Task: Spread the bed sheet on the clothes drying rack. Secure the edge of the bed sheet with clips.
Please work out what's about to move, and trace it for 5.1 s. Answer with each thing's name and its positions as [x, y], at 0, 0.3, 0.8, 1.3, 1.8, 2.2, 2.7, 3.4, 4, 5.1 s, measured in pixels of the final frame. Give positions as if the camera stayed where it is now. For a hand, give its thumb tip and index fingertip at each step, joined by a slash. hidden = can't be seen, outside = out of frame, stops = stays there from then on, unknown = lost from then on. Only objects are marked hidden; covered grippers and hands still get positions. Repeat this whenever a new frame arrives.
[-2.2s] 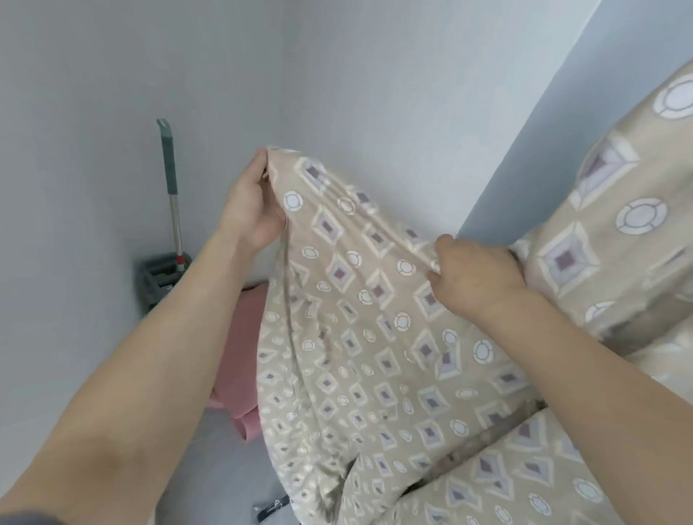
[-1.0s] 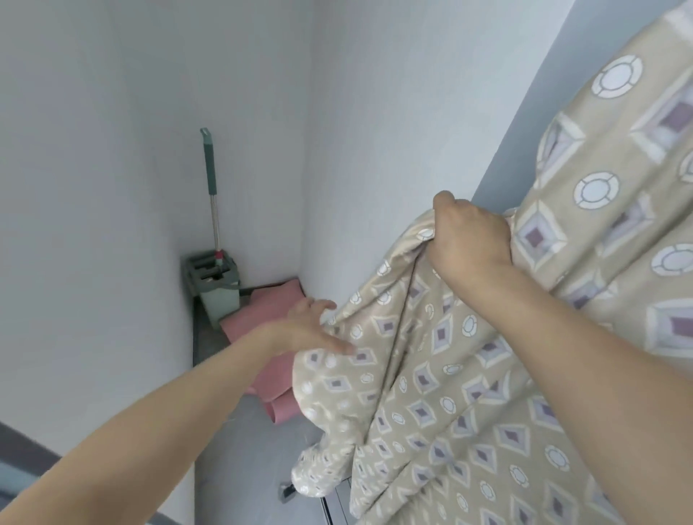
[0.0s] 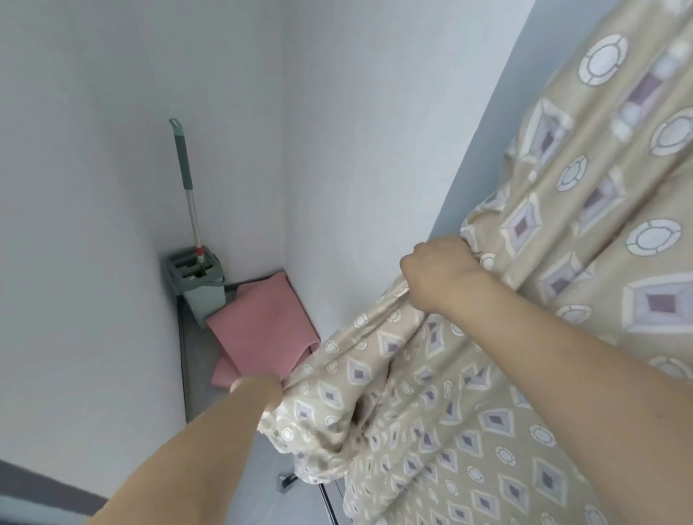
beige patterned bed sheet: [520, 336] [533, 345] [545, 340] [569, 313] [581, 312] [628, 328] hidden hidden hidden hidden
left hand: [266, 396]/[268, 400] [339, 396]/[333, 338] [335, 366]/[336, 364] [407, 380]/[387, 330] [414, 361]/[415, 360] [386, 358]/[377, 357] [425, 432]/[412, 440] outside unknown
right hand: [415, 277]/[410, 269] [407, 304]/[404, 274] [426, 301]/[418, 291] [420, 289]/[425, 244] [431, 281]/[440, 239] [439, 348]/[440, 300] [472, 513]/[464, 467] outside unknown

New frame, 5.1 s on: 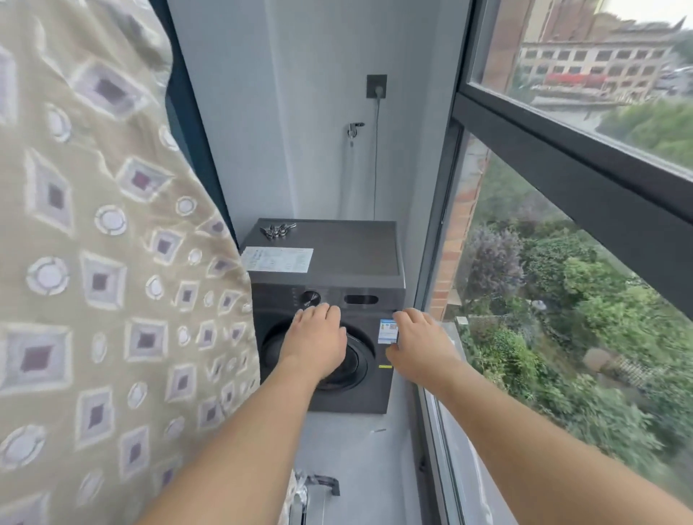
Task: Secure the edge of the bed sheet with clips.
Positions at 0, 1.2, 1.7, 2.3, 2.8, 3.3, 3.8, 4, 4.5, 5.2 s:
large metal clip: [267, 232] [267, 232] [267, 232] [267, 236] [272, 235] [280, 211] [281, 196] [279, 206] [279, 186] [256, 93]
large metal clip: [277, 232] [277, 232] [277, 232] [277, 232] [287, 228] [310, 206] [321, 191] [326, 198] [311, 184] [305, 115]
large metal clip: [286, 231] [286, 231] [286, 231] [285, 232] [291, 231] [313, 208] [331, 192] [334, 198] [326, 184] [334, 123]
left hand: [342, 326]/[335, 311] [289, 221]/[281, 220] [264, 226]/[262, 221] [261, 235]/[265, 231] [263, 236]/[266, 234] [275, 215]/[277, 218] [273, 191]/[275, 196] [269, 197]/[269, 202] [272, 172]/[265, 183] [243, 10]/[235, 64]
right hand: [395, 341]/[396, 323] [339, 221]/[332, 214] [299, 223]/[287, 214] [288, 229]/[282, 228] [293, 230]/[290, 226] [308, 206]/[317, 213] [311, 193]/[314, 196] [312, 202]/[310, 204] [296, 186]/[291, 186] [277, 110]/[273, 120]

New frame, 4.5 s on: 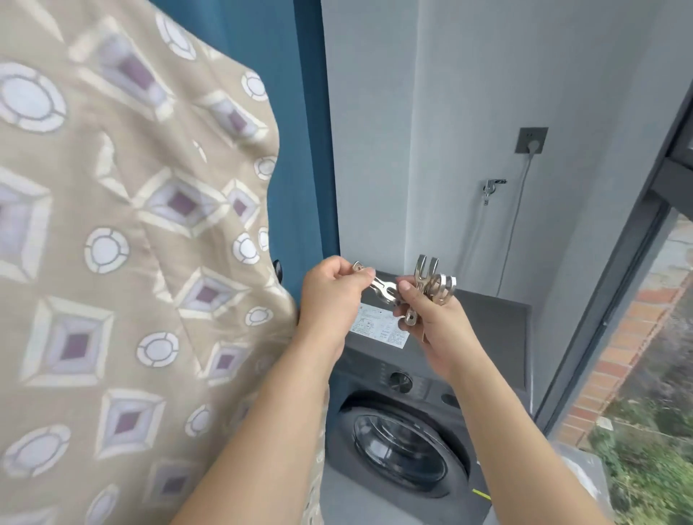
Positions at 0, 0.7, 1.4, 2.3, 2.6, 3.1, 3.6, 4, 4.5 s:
large metal clip: [378, 285] [339, 232] outside outside outside outside stops
large metal clip: [420, 286] [414, 267] outside outside outside outside hidden hidden hidden
large metal clip: [441, 289] [467, 288] outside outside outside outside hidden hidden hidden
left hand: [373, 268]/[362, 280] [335, 123]/[322, 185] unknown
right hand: [400, 285]/[395, 284] [372, 252]/[365, 257] outside [132, 11]/[100, 5] [157, 17]/[133, 8] outside unknown

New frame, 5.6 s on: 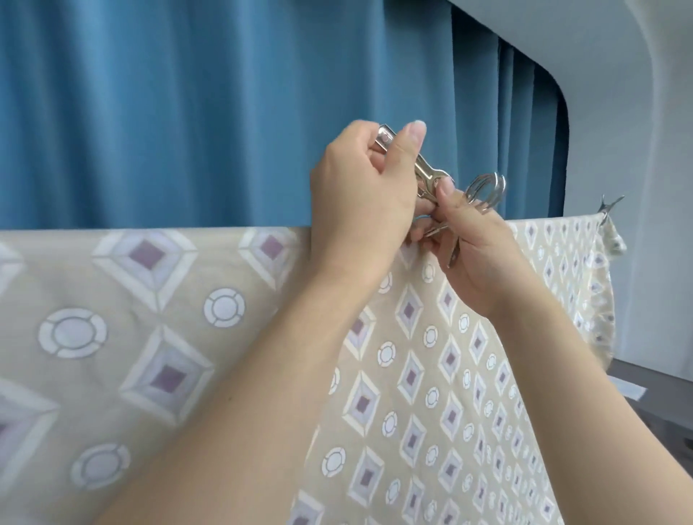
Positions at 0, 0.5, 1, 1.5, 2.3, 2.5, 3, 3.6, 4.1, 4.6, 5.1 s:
large metal clip: [415, 166] [246, 153] outside outside hidden outside outside stops
large metal clip: [472, 207] [343, 181] [80, 192] outside outside outside hidden hidden hidden hidden hidden
left hand: [414, 117]/[399, 163] [216, 53]/[208, 110] outside outside outside outside unknown
right hand: [436, 174]/[403, 185] [280, 188]/[268, 201] outside/[45, 240] outside outside outside outside unknown

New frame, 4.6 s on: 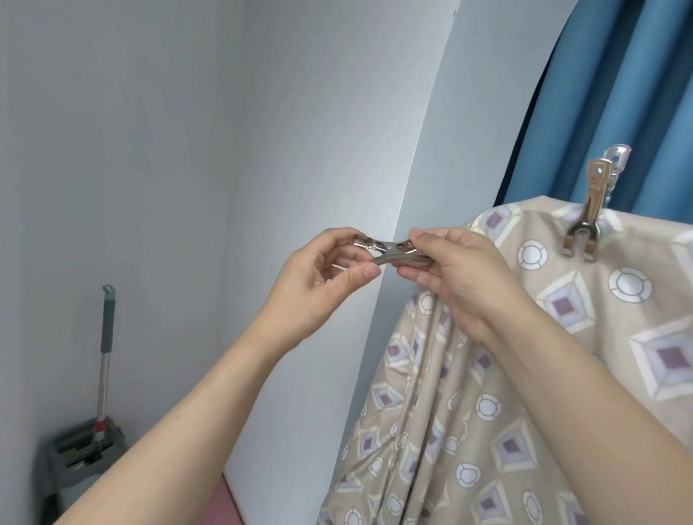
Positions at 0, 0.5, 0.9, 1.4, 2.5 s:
large metal clip: [391, 252] [388, 272] [412, 305] [423, 317] [411, 316]
left hand: [373, 267]/[366, 240] [361, 257]/[363, 266] [389, 280]/[385, 290] [411, 297]/[401, 301] [409, 291]/[406, 284]
right hand: [410, 229]/[405, 238] [448, 260]/[445, 245] [448, 252]/[447, 250] [459, 256]/[452, 249] [470, 289]/[460, 261]

